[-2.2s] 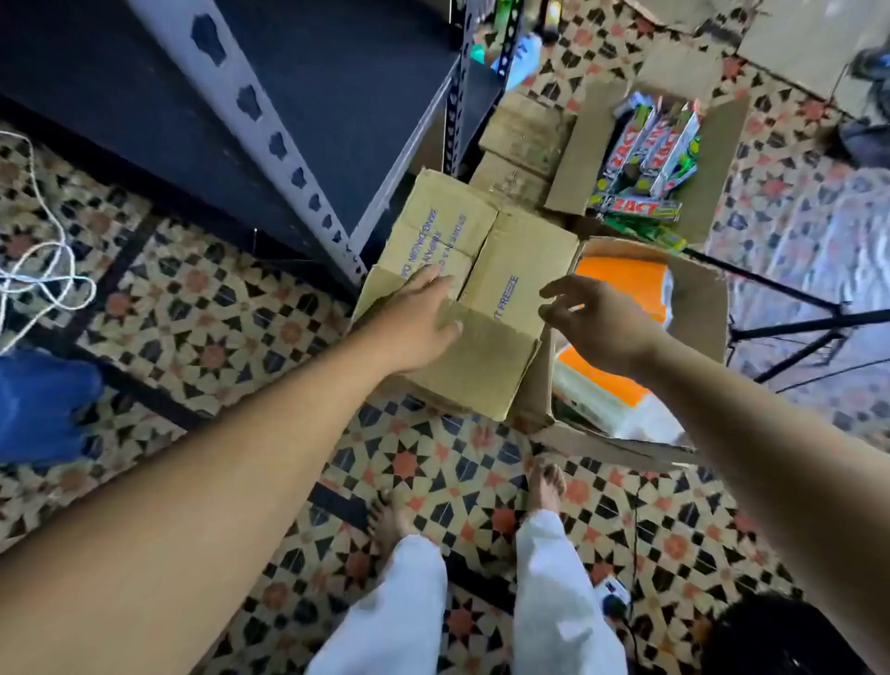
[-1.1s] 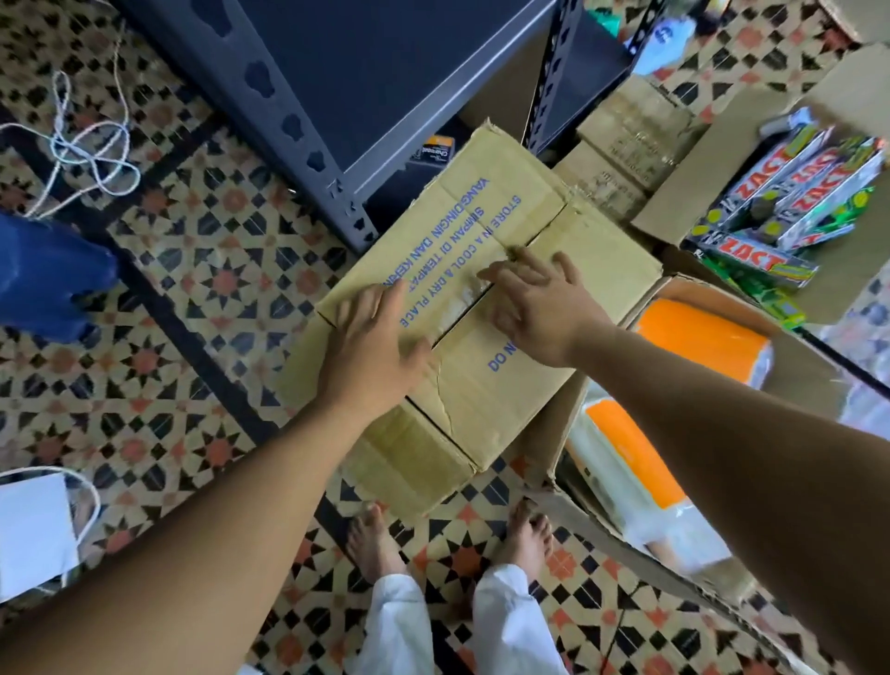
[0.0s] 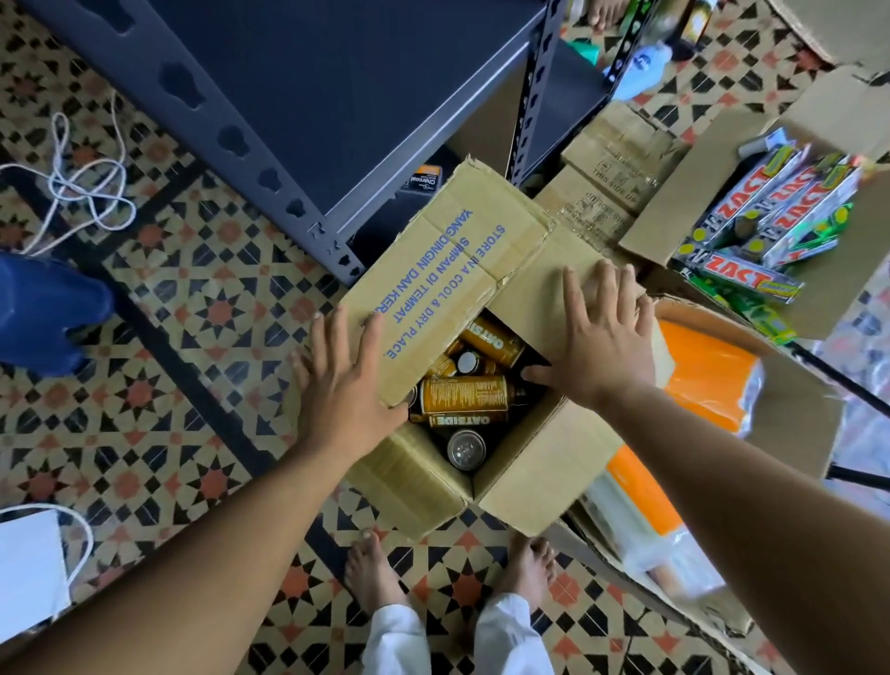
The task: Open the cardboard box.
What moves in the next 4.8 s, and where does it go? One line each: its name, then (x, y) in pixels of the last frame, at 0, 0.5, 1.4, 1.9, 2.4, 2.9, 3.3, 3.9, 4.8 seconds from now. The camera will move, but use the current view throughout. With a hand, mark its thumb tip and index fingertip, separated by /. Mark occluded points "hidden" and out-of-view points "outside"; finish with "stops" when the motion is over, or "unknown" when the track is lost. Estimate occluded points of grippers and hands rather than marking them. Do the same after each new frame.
cardboard box with blue print: (470, 355) (469, 354) (461, 333) (478, 334) (483, 333) (472, 347) (468, 372) (470, 380) (447, 413)
left hand: (409, 407)/(371, 309) (401, 386)/(351, 315) (352, 332)/(290, 330) (364, 364)/(284, 365) (400, 394)/(316, 409) (373, 428)/(275, 448) (318, 446)/(271, 447) (327, 447)/(198, 420) (255, 468)/(118, 403)
right hand: (521, 368)/(575, 263) (543, 353)/(599, 267) (629, 261)/(633, 229) (622, 206)/(621, 143) (604, 180)/(629, 147) (616, 216)/(620, 205) (629, 255)/(620, 235) (616, 254)/(613, 168) (634, 279)/(607, 155)

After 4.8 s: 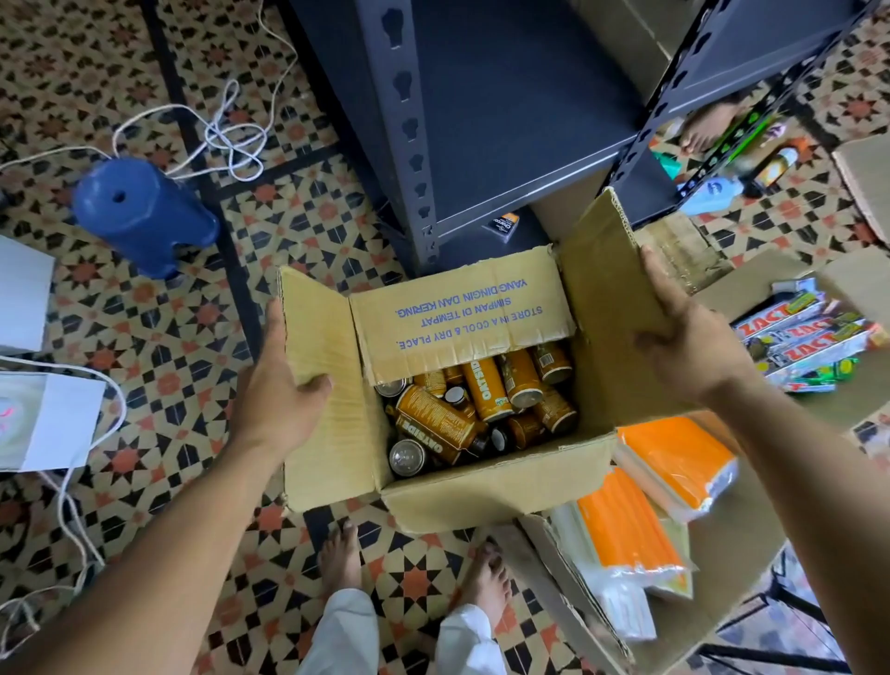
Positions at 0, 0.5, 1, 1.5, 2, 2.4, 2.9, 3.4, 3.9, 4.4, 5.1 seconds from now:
cardboard box with blue print: (476, 383) (325, 465) (140, 447) (109, 293) (140, 175) (125, 137) (156, 115) (210, 131) (238, 147) (240, 158) (264, 193)
left hand: (327, 376)/(266, 295) (172, 434)/(100, 344) outside outside (44, 162)/outside (62, 120)/(40, 55) (119, 69)/outside (205, 77)/(227, 28) (242, 91)/(262, 42) (236, 102)/(254, 50) (252, 160)/(278, 128)
right hand: (639, 338)/(645, 245) (506, 409)/(496, 308) (295, 355)/(272, 266) (246, 221)/(230, 146) (276, 156)/(272, 89) (248, 143)/(264, 81) (243, 175)/(279, 126) (262, 207)/(303, 179) (280, 231)/(320, 207) (272, 238)/(312, 220) (295, 251)/(327, 237)

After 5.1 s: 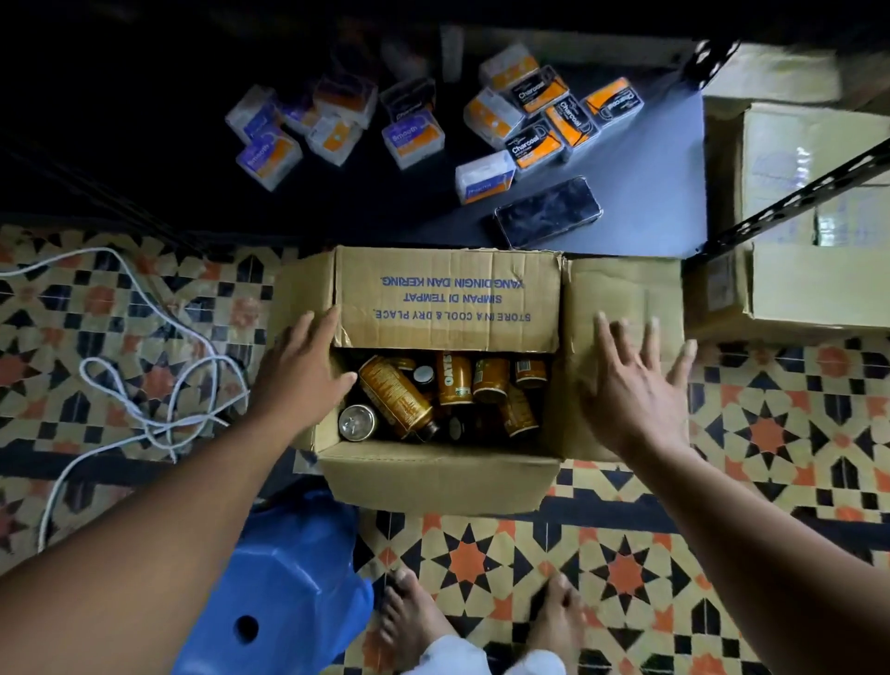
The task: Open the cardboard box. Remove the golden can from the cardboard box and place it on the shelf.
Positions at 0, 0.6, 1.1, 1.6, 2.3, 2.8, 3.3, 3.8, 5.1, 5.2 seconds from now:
cardboard box with blue print: (448, 373) (447, 390) (446, 367) (448, 374) (453, 273) stops
golden Oatside can: hidden (407, 319) (407, 319) (407, 319) (412, 314) (412, 301) (437, 276) hidden hidden hidden
golden Oatside can: hidden (492, 315) (492, 315) (492, 315) (484, 310) (485, 309) (506, 272) hidden hidden hidden
left hand: (354, 370)/(329, 299) (331, 308)/(293, 242) (381, 259)/(341, 199) (413, 305)/(394, 268) (410, 327)/(403, 271) (411, 315)/(397, 265) (452, 309)/(434, 254) outside unknown
right hand: (581, 369)/(609, 304) (562, 317)/(616, 263) (505, 262)/(546, 193) (515, 296)/(524, 277) (486, 317)/(489, 266) (478, 319)/(496, 275) (496, 299)/(502, 245) unknown

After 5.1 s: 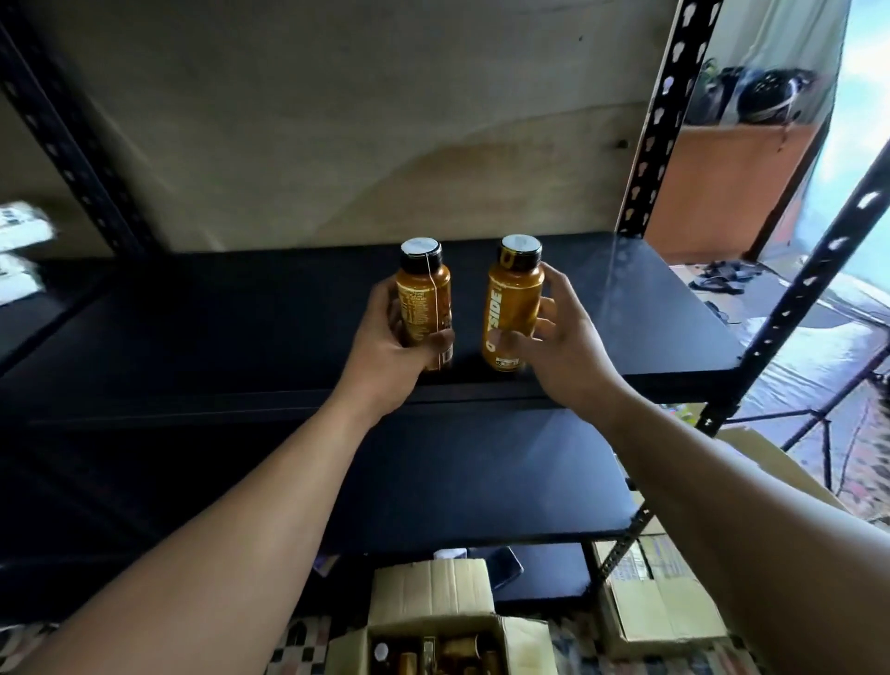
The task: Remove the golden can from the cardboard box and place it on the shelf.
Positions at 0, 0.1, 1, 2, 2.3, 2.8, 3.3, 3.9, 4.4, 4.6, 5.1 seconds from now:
golden Oatside can: (424, 306) (437, 297) (472, 276) (472, 266) (474, 264) (480, 261) (522, 243) (556, 204) (559, 192) stops
golden Oatside can: (513, 305) (520, 294) (522, 276) (526, 266) (526, 265) (528, 264) (564, 248) (591, 205) (593, 193) stops
left hand: (452, 340)/(417, 282) (465, 334)/(429, 277) (485, 313)/(434, 244) (492, 316)/(439, 249) (499, 317)/(454, 253) (491, 317)/(447, 241) (528, 298)/(499, 216) (556, 243)/(529, 186) (560, 229)/(535, 180) stops
right hand: (488, 339)/(524, 265) (497, 331)/(527, 258) (506, 299)/(532, 243) (510, 312)/(544, 247) (508, 316)/(546, 247) (513, 323)/(555, 239) (546, 303)/(584, 219) (577, 245)/(618, 175) (578, 231)/(620, 166) (579, 229)/(620, 169) (578, 235)/(613, 176)

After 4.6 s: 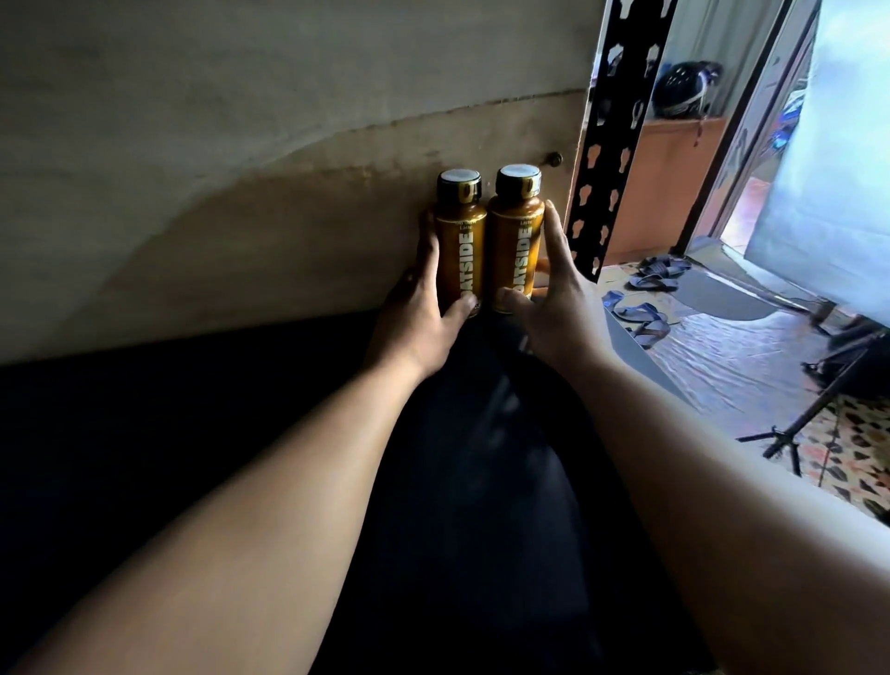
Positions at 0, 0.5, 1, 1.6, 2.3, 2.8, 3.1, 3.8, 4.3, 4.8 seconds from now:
left hand: (472, 293)/(428, 228) (472, 297)/(426, 226) (475, 298)/(428, 210) (450, 422)/(419, 377) outside outside outside outside outside outside
right hand: (501, 293)/(552, 199) (501, 300)/(542, 209) (500, 297)/(553, 199) (510, 409)/(555, 328) outside outside outside outside outside outside

